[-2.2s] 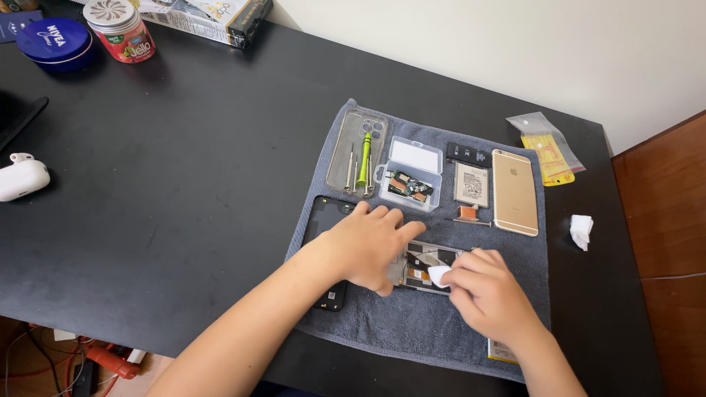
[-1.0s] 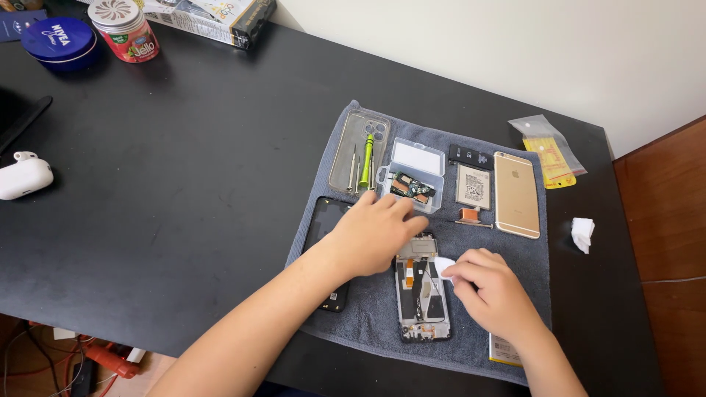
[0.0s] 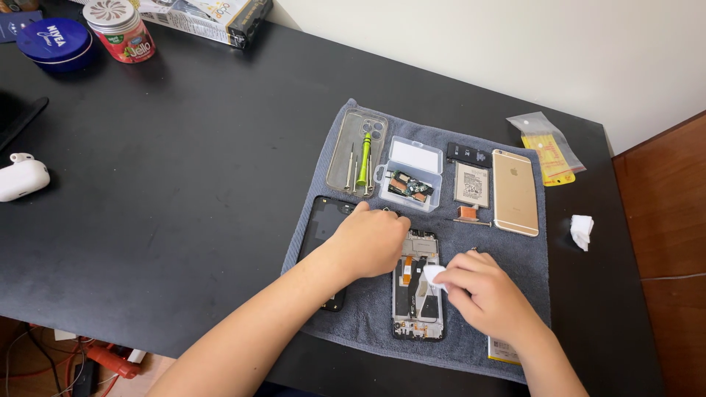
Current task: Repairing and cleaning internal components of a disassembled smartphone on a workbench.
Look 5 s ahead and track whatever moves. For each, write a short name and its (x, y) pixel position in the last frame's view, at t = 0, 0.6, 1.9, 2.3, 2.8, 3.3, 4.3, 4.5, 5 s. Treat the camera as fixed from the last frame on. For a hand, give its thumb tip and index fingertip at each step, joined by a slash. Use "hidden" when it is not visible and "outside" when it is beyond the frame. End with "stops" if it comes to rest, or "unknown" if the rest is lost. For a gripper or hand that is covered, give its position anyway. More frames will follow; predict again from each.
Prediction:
opened phone frame with exposed internals: (417, 285) (415, 300) (416, 316) (421, 319) stops
folded white cleaning wipe: (435, 275) (446, 256) (436, 269) (435, 273) (435, 274) (434, 274) (436, 276) (435, 274) (430, 279)
left hand: (392, 240)/(392, 240) (402, 254)/(401, 248) (412, 259)/(400, 250) (413, 261)/(400, 250) (409, 263)/(401, 255) stops
right hand: (449, 284)/(435, 286) (456, 267)/(442, 265) (450, 280)/(434, 279) (451, 283)/(438, 286) (450, 283)/(448, 296) (451, 285)/(450, 296) (452, 285)/(451, 299) (450, 285)/(446, 295) (447, 288)/(442, 301)

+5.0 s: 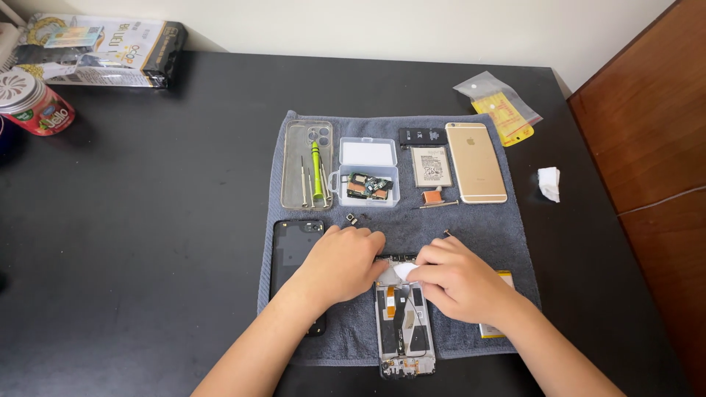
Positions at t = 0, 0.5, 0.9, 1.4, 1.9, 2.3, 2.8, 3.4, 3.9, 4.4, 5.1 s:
folded white cleaning wipe: (405, 271) (406, 273) (405, 273) (411, 264) (411, 267) (411, 262) (411, 262) (411, 265) (411, 265) (410, 258) (412, 258)
right hand: (423, 276)/(421, 290) (423, 279)/(424, 291) (421, 278)/(423, 291) (427, 268)/(422, 278) (427, 271)/(426, 284) (429, 268)/(423, 279) (427, 266)/(425, 279) (428, 268)/(428, 281) (427, 268)/(427, 281) (425, 265)/(416, 273) (428, 264)/(417, 270)

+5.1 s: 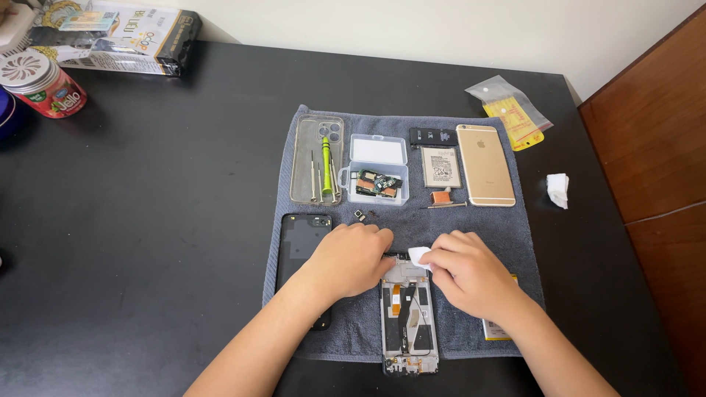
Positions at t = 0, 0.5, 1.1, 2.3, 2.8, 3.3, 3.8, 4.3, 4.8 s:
folded white cleaning wipe: (419, 257) (414, 267) (411, 266) (417, 264) (417, 265) (416, 265) (412, 260) (410, 264) (405, 271)
left hand: (389, 261)/(381, 254) (388, 260)/(381, 254) (389, 260)/(381, 254) (376, 264)/(379, 254) (377, 276)/(379, 256) (379, 277)/(381, 256) (415, 275)/(420, 239) (392, 265)/(396, 264) (388, 273)/(383, 274)
right hand: (435, 263)/(424, 269) (430, 270)/(427, 282) (428, 271)/(426, 284) (433, 269)/(430, 279) (433, 269)/(433, 283) (433, 268)/(431, 282) (427, 264)/(424, 261) (422, 260)/(417, 264) (420, 267)/(411, 265)

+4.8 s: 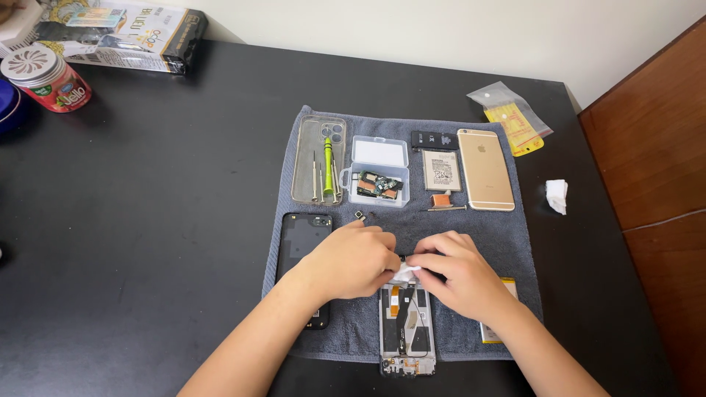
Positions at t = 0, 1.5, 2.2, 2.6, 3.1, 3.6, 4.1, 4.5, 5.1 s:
folded white cleaning wipe: (405, 272) (405, 273) (407, 276) (406, 264) (409, 265) (438, 258) (433, 262) (419, 266) (420, 268)
left hand: (388, 275)/(383, 275) (388, 267)/(387, 266) (390, 272)/(389, 270) (387, 258)/(389, 256) (390, 261)/(392, 261) (410, 251)/(409, 246) (379, 247)/(386, 240) (378, 256)/(384, 248) (378, 256)/(385, 248)
right hand: (419, 269)/(410, 267) (419, 269)/(415, 272) (420, 270)/(416, 275) (422, 262)/(417, 263) (423, 267)/(418, 270) (438, 262)/(431, 256) (435, 262)/(425, 263) (428, 265)/(419, 271) (426, 270)/(420, 275)

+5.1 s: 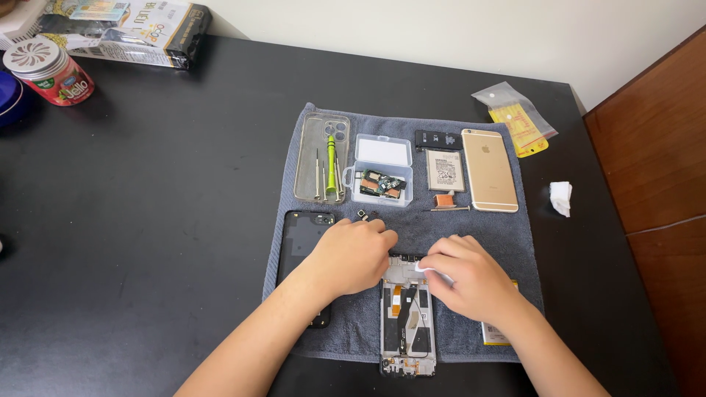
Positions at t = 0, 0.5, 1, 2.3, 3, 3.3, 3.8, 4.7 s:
folded white cleaning wipe: (422, 268) (417, 261) (412, 263) (406, 269) (458, 270) (449, 263) (413, 270) (416, 271)
left hand: (381, 255)/(388, 247) (412, 274)/(414, 254) (396, 258)/(401, 258) (385, 263)/(396, 262) (387, 262)/(392, 248) stops
right hand: (428, 270)/(422, 275) (426, 265)/(418, 266) (425, 264)/(416, 268) (421, 268)/(412, 272) (444, 269)/(464, 284) (441, 269)/(445, 271) (424, 270)/(417, 273) (427, 268)/(425, 275)

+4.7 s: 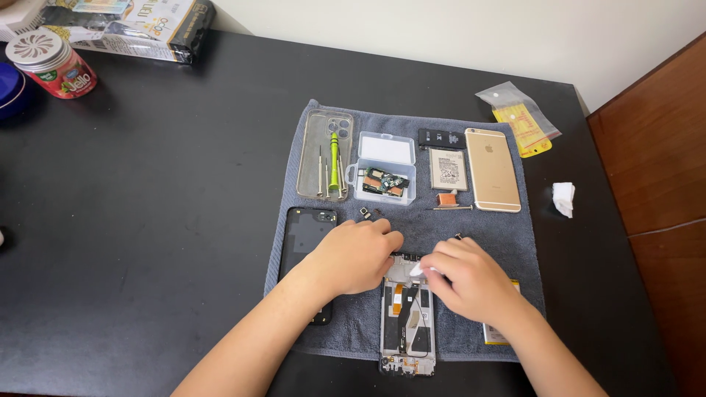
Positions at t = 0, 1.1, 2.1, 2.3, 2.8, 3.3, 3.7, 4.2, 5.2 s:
left hand: (388, 261)/(394, 249) (388, 261)/(394, 250) (427, 271)/(419, 261) (411, 258)/(411, 257) (388, 275)/(384, 275) (390, 272)/(392, 274) stops
right hand: (428, 267)/(426, 274) (429, 271)/(429, 277) (428, 274)/(432, 274) (426, 271)/(424, 257) (431, 266)/(427, 249) (432, 263)/(423, 249) (431, 263)/(422, 250) (430, 264)/(422, 251) (427, 266)/(420, 264)

